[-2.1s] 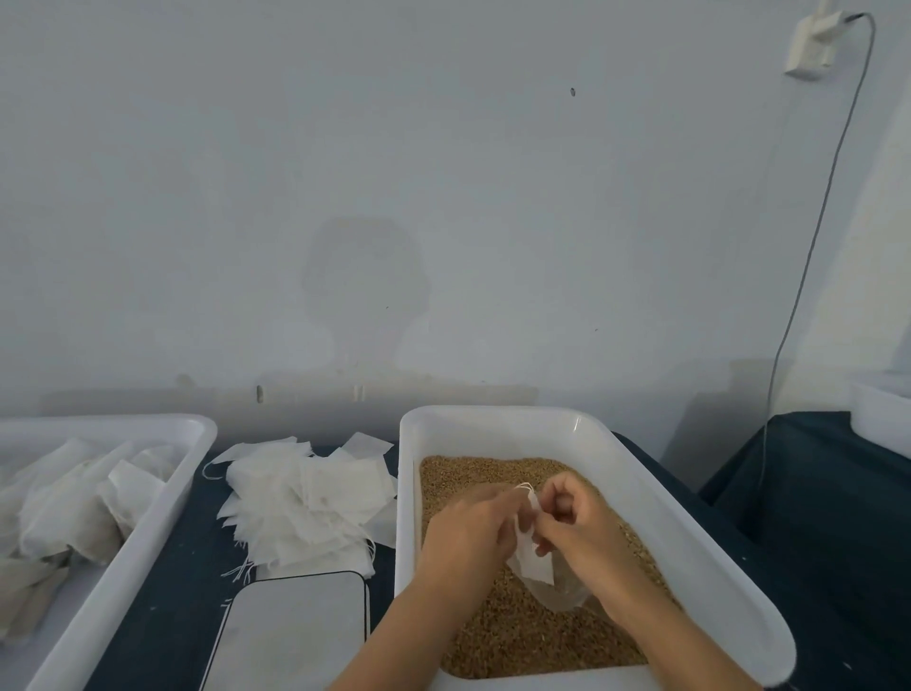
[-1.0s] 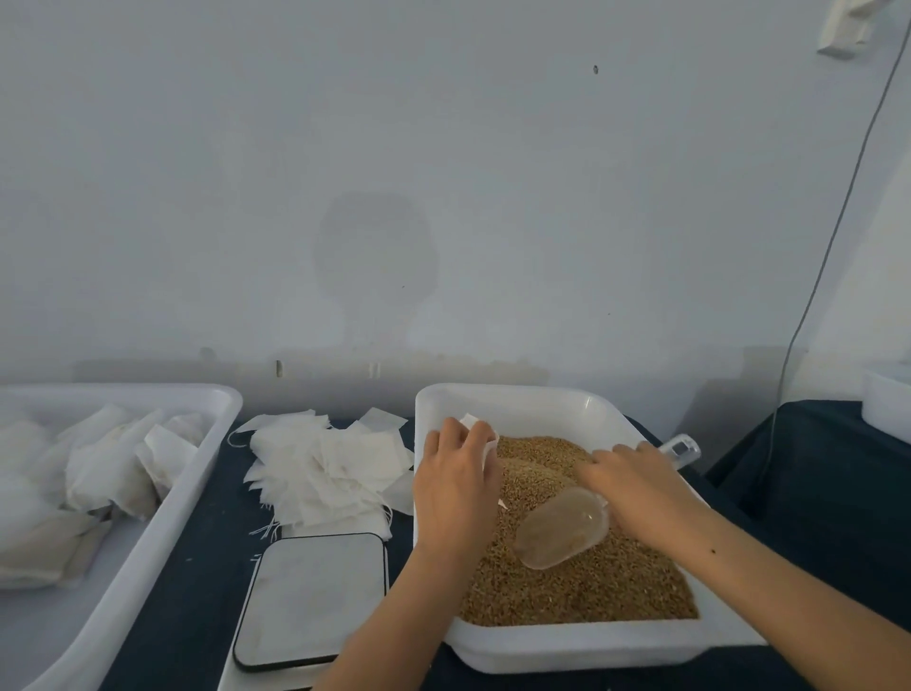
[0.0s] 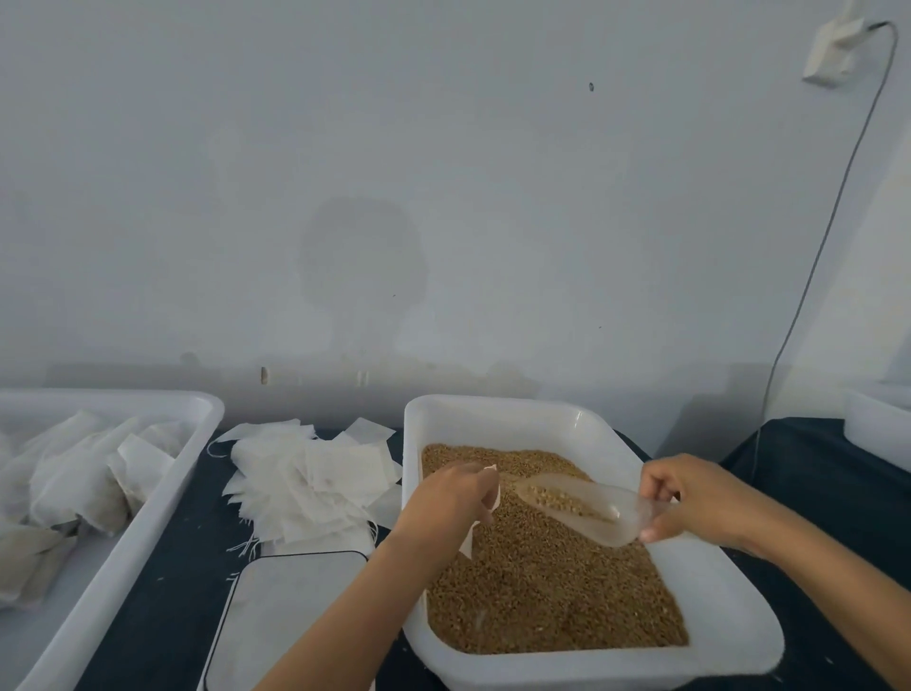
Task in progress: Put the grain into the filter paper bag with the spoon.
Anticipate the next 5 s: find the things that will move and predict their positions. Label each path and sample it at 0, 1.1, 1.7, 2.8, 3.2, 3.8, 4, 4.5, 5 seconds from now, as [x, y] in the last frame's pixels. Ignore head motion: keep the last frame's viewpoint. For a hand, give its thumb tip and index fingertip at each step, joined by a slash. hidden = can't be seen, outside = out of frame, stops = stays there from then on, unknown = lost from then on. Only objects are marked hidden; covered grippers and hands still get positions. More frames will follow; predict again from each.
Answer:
clear plastic scoop: [615, 514] [583, 472] [605, 476] [591, 519] [581, 473] [569, 580] [553, 595] [503, 608] [503, 608]
white filter paper bag: [478, 520] [484, 551] [483, 517] [475, 526] [475, 537] [456, 473] [432, 456] [310, 509] [303, 572]
left hand: [484, 508]/[486, 504] [512, 508]/[510, 507] [475, 470]/[476, 478] [472, 489]/[482, 494] [488, 503]/[491, 500] [430, 434]/[437, 445] [400, 411]/[407, 426] [290, 451]/[292, 463] [268, 521]/[275, 507]
right hand: [638, 543]/[646, 521] [617, 471]/[606, 448] [639, 440]/[614, 441] [613, 538]/[617, 517] [600, 467]/[600, 455] [600, 569]/[601, 581] [585, 567]/[574, 582] [331, 499]/[332, 516] [343, 563]/[327, 585]

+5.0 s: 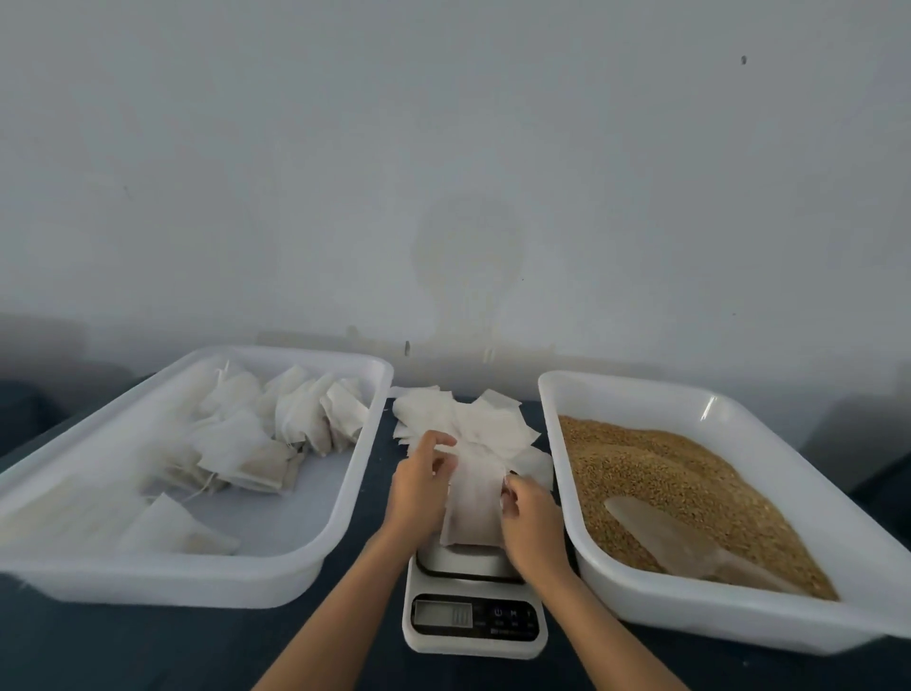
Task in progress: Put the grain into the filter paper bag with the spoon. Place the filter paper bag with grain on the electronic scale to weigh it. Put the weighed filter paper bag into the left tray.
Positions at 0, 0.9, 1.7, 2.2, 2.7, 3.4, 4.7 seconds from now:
white filter paper bag: [474, 499] [472, 505] [439, 448] [244, 495] [206, 524] [191, 533] [191, 533]
left hand: [448, 455]/[453, 444] [399, 496]/[404, 488] [441, 441]/[428, 433] [228, 476]/[216, 485] [164, 545]/[167, 513] [343, 411]/[342, 406] [592, 411]/[591, 420]
right hand: [507, 496]/[496, 509] [521, 495]/[511, 483] [443, 429]/[450, 391] [247, 449]/[253, 428] [222, 550]/[223, 549] [489, 423]/[483, 424] [649, 397]/[660, 413]

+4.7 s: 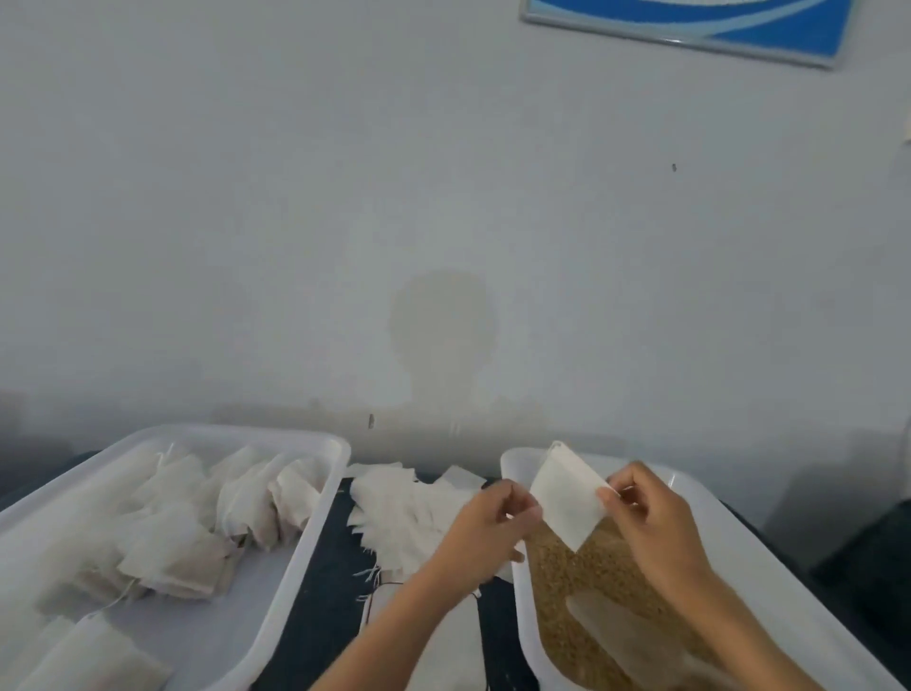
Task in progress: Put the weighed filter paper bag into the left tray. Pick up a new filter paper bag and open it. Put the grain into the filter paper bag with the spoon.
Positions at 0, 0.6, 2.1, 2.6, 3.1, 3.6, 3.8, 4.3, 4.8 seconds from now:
clear plastic scoop: [652, 657] [652, 657] [652, 657] [652, 657] [652, 657] [696, 599] [703, 622] [644, 606] [735, 582]
white filter paper bag: [571, 494] [616, 585] [612, 546] [627, 570] [629, 580] [589, 529] [589, 541] [585, 526] [588, 592]
left hand: [541, 505]/[541, 515] [616, 545]/[613, 565] [590, 551]/[611, 554] [617, 557]/[628, 563] [638, 564]/[617, 573] [589, 528]/[577, 545] [587, 531]/[580, 551] [597, 528]/[581, 541] [588, 568]/[592, 573]
right hand: [599, 488]/[610, 507] [616, 545]/[613, 572] [626, 570]/[634, 591] [628, 580]/[636, 598] [659, 592]/[679, 613] [713, 615]/[738, 608] [720, 609]/[735, 616] [653, 614]/[669, 613] [755, 601]/[776, 595]

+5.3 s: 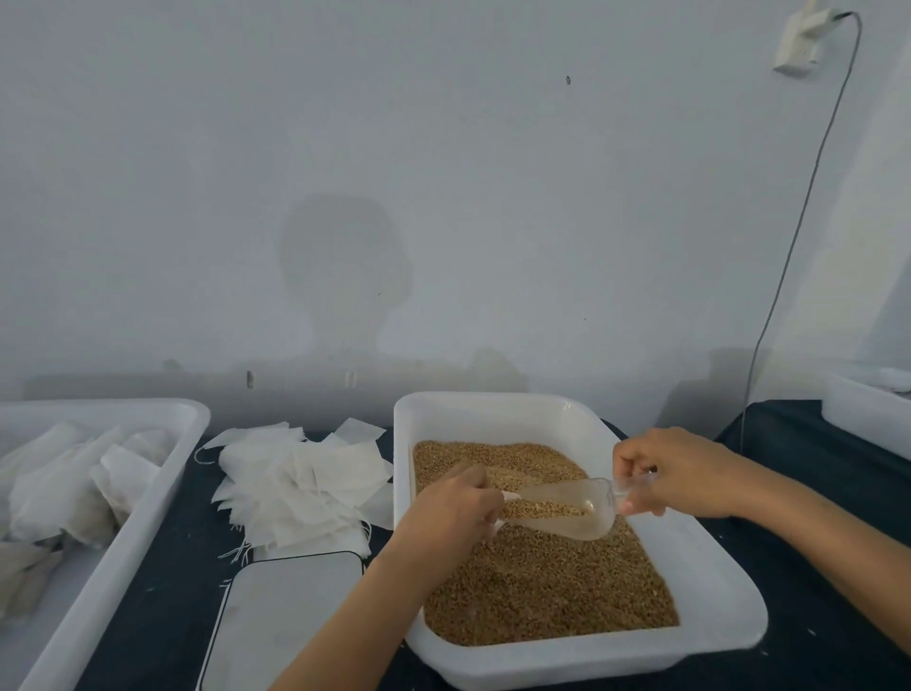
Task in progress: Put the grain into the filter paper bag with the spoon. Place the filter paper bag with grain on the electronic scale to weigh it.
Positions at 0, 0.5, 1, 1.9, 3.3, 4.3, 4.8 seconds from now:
clear plastic scoop: [589, 507] [578, 483] [574, 477] [521, 543] stops
white filter paper bag: [495, 524] [491, 527] [482, 540] [474, 523] [300, 578] [297, 583] [295, 572]
left hand: [502, 512]/[498, 506] [507, 503]/[500, 499] [496, 503]/[488, 499] [478, 484]/[473, 488] [292, 557]/[270, 561] [195, 569]/[206, 555] [309, 535]/[261, 503]
right hand: [608, 513]/[622, 498] [596, 480]/[608, 461] [593, 473]/[605, 454] [496, 524]/[507, 464] [306, 553]/[314, 573] [356, 553]/[351, 531] [304, 534]/[312, 504]

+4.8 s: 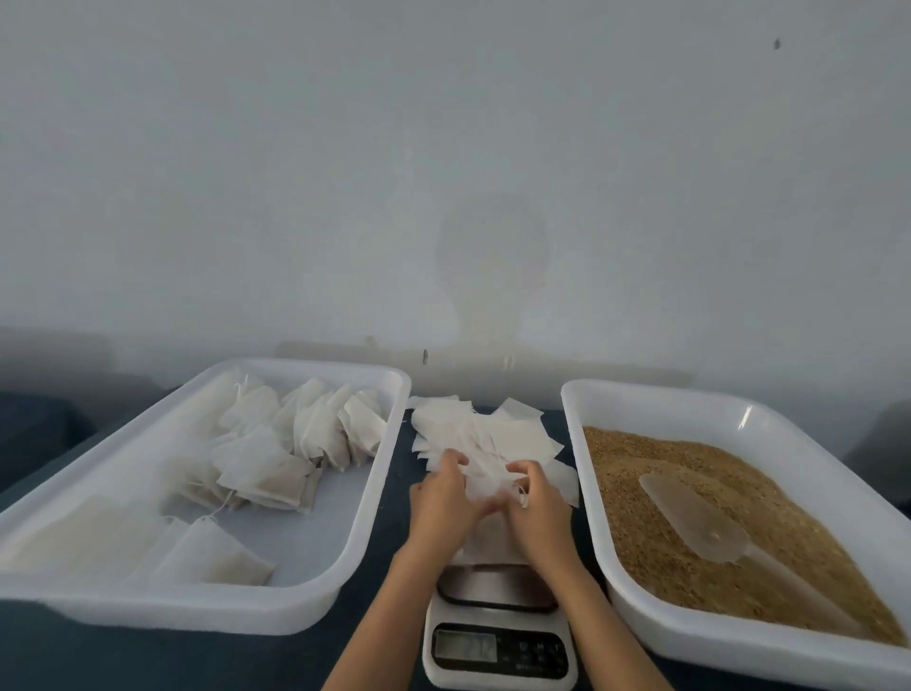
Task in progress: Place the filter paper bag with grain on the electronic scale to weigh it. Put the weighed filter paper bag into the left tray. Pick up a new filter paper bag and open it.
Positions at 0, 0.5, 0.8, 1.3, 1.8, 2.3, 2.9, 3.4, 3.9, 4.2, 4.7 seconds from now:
white filter paper bag: [490, 519] [382, 447] [284, 506] [262, 539] [228, 553] [228, 553] [228, 553] [228, 553] hidden hidden hidden
white filter paper bag: hidden hidden hidden hidden hidden hidden [542, 387] [695, 495] [697, 506] [692, 515] [695, 518]
left hand: [508, 488]/[465, 456] [373, 423]/[351, 439] [259, 491]/[245, 496] [224, 560]/[219, 529] [326, 440]/[319, 425] [347, 435]/[345, 434] [410, 404]/[414, 403] [705, 457]/[692, 474] [697, 474]/[699, 490] [695, 480]/[706, 498] [692, 493]/[687, 504]
right hand: [500, 488]/[504, 464] [382, 401]/[370, 384] [294, 475]/[287, 458] [269, 574]/[274, 570] [448, 415]/[423, 424] [494, 441]/[517, 430] [566, 370]/[578, 385] [683, 478]/[701, 499] [705, 474]/[693, 501] [694, 484]/[693, 499] [696, 486]/[695, 511]

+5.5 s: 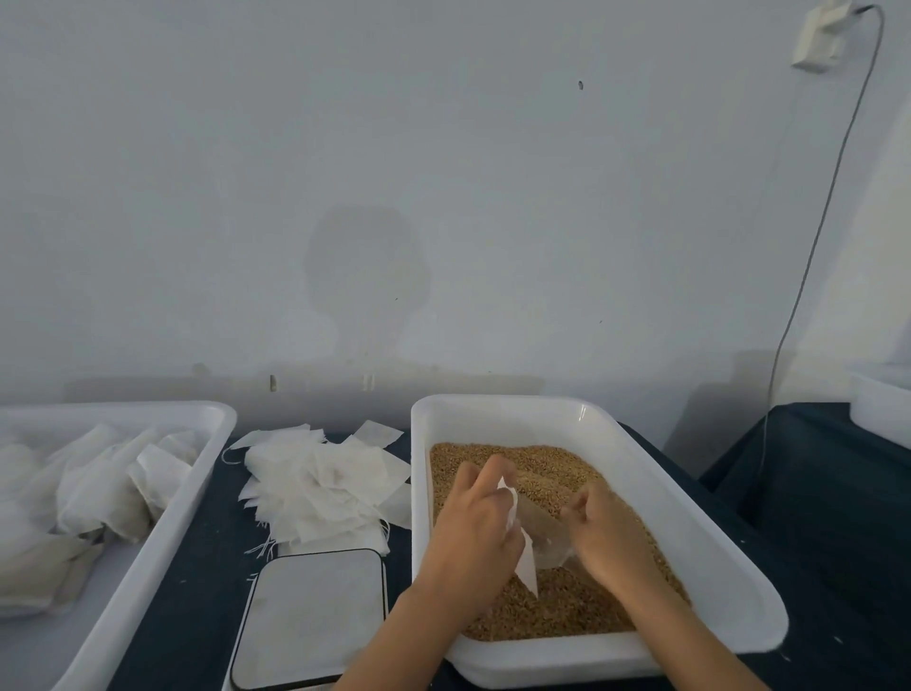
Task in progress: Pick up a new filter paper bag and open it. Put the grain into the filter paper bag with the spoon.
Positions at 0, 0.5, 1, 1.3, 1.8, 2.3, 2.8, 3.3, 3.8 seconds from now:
clear plastic scoop: [557, 540] [583, 512] [606, 550] [578, 595] [615, 512] [594, 486] [573, 449] [576, 499] [530, 543]
white filter paper bag: [522, 549] [514, 527] [477, 470] [495, 486] [497, 520] [501, 529] [495, 536] [486, 514] [433, 465]
left hand: [510, 511]/[507, 526] [485, 486]/[491, 477] [491, 482]/[500, 464] [501, 492]/[509, 485] [501, 512]/[507, 508] [509, 524]/[502, 511] [507, 520]/[498, 513] [475, 471]/[474, 480] [416, 419]/[407, 432]
right hand: [554, 502]/[564, 507] [607, 514]/[597, 508] [612, 523]/[593, 516] [589, 575]/[573, 575] [637, 516]/[635, 517] [622, 477]/[615, 477] [611, 403]/[571, 411] [598, 505]/[595, 491] [536, 509]/[528, 495]

